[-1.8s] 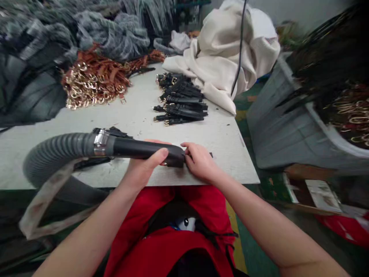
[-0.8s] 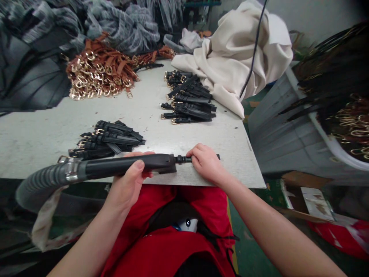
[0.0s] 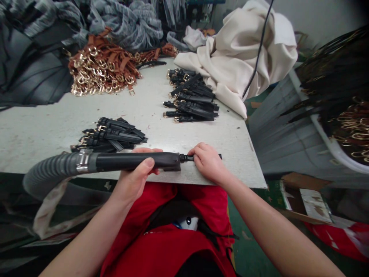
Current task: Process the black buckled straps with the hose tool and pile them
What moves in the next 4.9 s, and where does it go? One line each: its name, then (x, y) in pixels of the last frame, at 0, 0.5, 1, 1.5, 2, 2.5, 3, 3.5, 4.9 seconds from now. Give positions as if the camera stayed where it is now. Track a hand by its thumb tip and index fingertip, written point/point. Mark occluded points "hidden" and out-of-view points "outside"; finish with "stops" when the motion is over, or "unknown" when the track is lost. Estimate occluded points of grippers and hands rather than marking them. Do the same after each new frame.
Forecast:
black trimmer tool with gray hose: (134, 162) (119, 164) (142, 161) (114, 158) (157, 146) (162, 149) (103, 194) (107, 181) (130, 156)
left hand: (161, 158)/(157, 152) (148, 160)/(143, 154) (160, 159)/(154, 154) (135, 149)/(132, 145) (185, 145)/(176, 141) (178, 147)/(165, 143) (123, 185)/(119, 173) (132, 172)/(130, 165) (155, 155)/(152, 151)
right hand: (196, 155)/(189, 155) (196, 154)/(188, 155) (196, 153)/(188, 154) (196, 153)/(189, 154) (198, 151)/(191, 142) (197, 148)/(190, 140) (192, 154)/(192, 152) (193, 164)/(192, 166) (200, 160)/(192, 151)

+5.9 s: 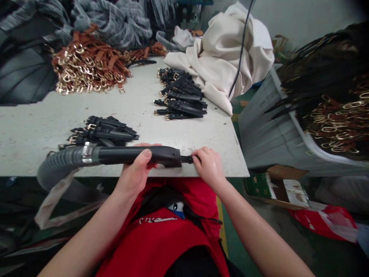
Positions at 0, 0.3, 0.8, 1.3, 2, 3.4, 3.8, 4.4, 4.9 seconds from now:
black trimmer tool with gray hose: (135, 155) (155, 148) (146, 146) (148, 150) (160, 158) (125, 162) (147, 155) (137, 156) (111, 158)
black strap with gold buckle: (190, 159) (196, 160) (194, 159) (196, 158) (201, 159) (194, 159) (198, 159) (196, 162) (187, 157)
left hand: (152, 151)/(148, 149) (165, 142)/(163, 142) (161, 141)/(158, 140) (163, 146)/(161, 143) (174, 156)/(171, 152) (143, 156)/(142, 153) (167, 153)/(166, 150) (154, 153)/(154, 150) (115, 153)/(129, 149)
right hand: (195, 157)/(192, 157) (197, 156)/(193, 158) (198, 157)/(194, 159) (199, 157)/(195, 159) (201, 159)/(197, 161) (198, 160)/(197, 161) (197, 161)/(195, 156) (195, 166)/(197, 167) (186, 163)/(192, 164)

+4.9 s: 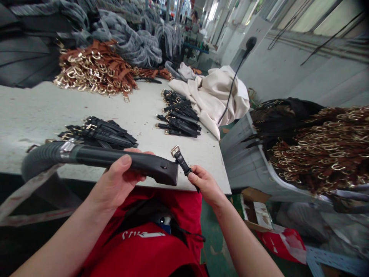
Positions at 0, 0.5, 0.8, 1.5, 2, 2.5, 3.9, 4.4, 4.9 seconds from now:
black trimmer tool with gray hose: (126, 160) (131, 169) (123, 167) (80, 158) (79, 161) (107, 164) hidden hidden (57, 181)
black strap with gold buckle: (187, 169) (188, 184) (182, 185) (179, 178) (176, 177) (183, 168) (180, 149) (184, 137) (184, 137)
black strap with gold buckle: hidden hidden hidden hidden hidden hidden (119, 133) (119, 133) (127, 134)
left hand: (135, 156)/(139, 154) (142, 165)/(148, 162) (126, 163)/(136, 160) (75, 140)/(96, 148) (73, 145)/(95, 150) (124, 159)/(127, 157) unknown
right hand: (187, 174)/(189, 176) (175, 190)/(177, 188) (180, 190)/(181, 190) (184, 184)/(184, 183) (179, 181)/(181, 182) (184, 167)/(180, 166) (184, 151)/(179, 148) (147, 142)/(147, 137) (142, 139)/(144, 139)

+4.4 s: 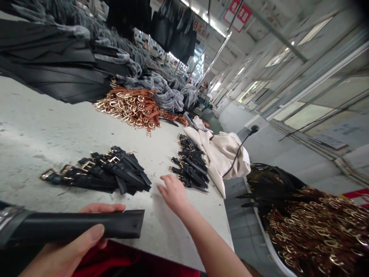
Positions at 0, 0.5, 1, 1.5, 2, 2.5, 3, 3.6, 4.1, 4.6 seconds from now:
black trimmer tool with gray hose: hidden (74, 230) (69, 257) (113, 236) (152, 210) (159, 209) (114, 226) (121, 226) (128, 226) (161, 204)
black strap with gold buckle: (140, 168) (145, 171) (164, 188) (185, 223) (180, 221) (182, 221) stops
right hand: (161, 184)/(162, 177) (156, 179)/(157, 178) (172, 191)/(170, 194) (186, 224)/(182, 219) (179, 218)/(175, 219) (181, 218)/(176, 219) (172, 221)/(169, 214) (175, 224)/(172, 219) (180, 224)/(176, 216) (183, 218)/(180, 207)

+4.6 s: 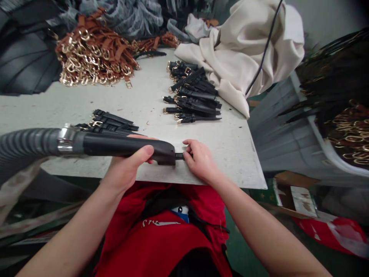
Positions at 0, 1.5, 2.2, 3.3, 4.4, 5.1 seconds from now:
black trimmer tool with gray hose: (124, 147) (76, 183) (123, 174) (144, 164) (96, 186) (147, 161)
black strap with gold buckle: (184, 156) (184, 167) (186, 166) (193, 164) (191, 165) (194, 163)
left hand: (160, 148)/(156, 143) (111, 177)/(113, 168) (142, 171)/(140, 163) (172, 166)/(167, 156) (132, 181)/(133, 170) (167, 162)/(163, 156)
right hand: (186, 153)/(182, 145) (185, 168)/(182, 166) (186, 165)/(183, 166) (196, 161)/(190, 160) (186, 161)/(185, 164) (194, 159)/(189, 158)

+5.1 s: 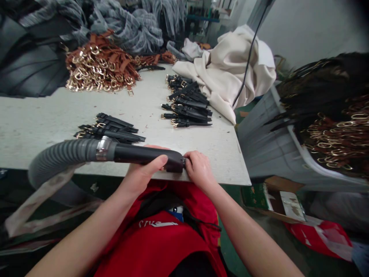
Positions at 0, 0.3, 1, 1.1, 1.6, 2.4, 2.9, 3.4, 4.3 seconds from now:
black trimmer tool with gray hose: (145, 155) (96, 167) (103, 174) (106, 173) (137, 160) (98, 172) (85, 175) (69, 181) (87, 171)
black strap with gold buckle: (187, 162) (185, 165) (184, 165) (185, 164) (185, 161) (180, 168) (170, 179) (171, 186) (168, 188)
left hand: (163, 156)/(160, 152) (124, 159)/(124, 155) (134, 171)/(135, 164) (135, 171)/(137, 164) (168, 161)/(165, 154) (120, 172)/(127, 160) (88, 175)/(106, 162) (60, 182)/(94, 167) (81, 158)/(101, 159)
right hand: (188, 159)/(183, 158) (185, 160)/(182, 161) (182, 162)/(181, 164) (182, 161)/(181, 164) (186, 163)/(180, 156) (177, 171)/(177, 174) (170, 187)/(175, 188) (171, 190)/(175, 191) (165, 193)/(169, 193)

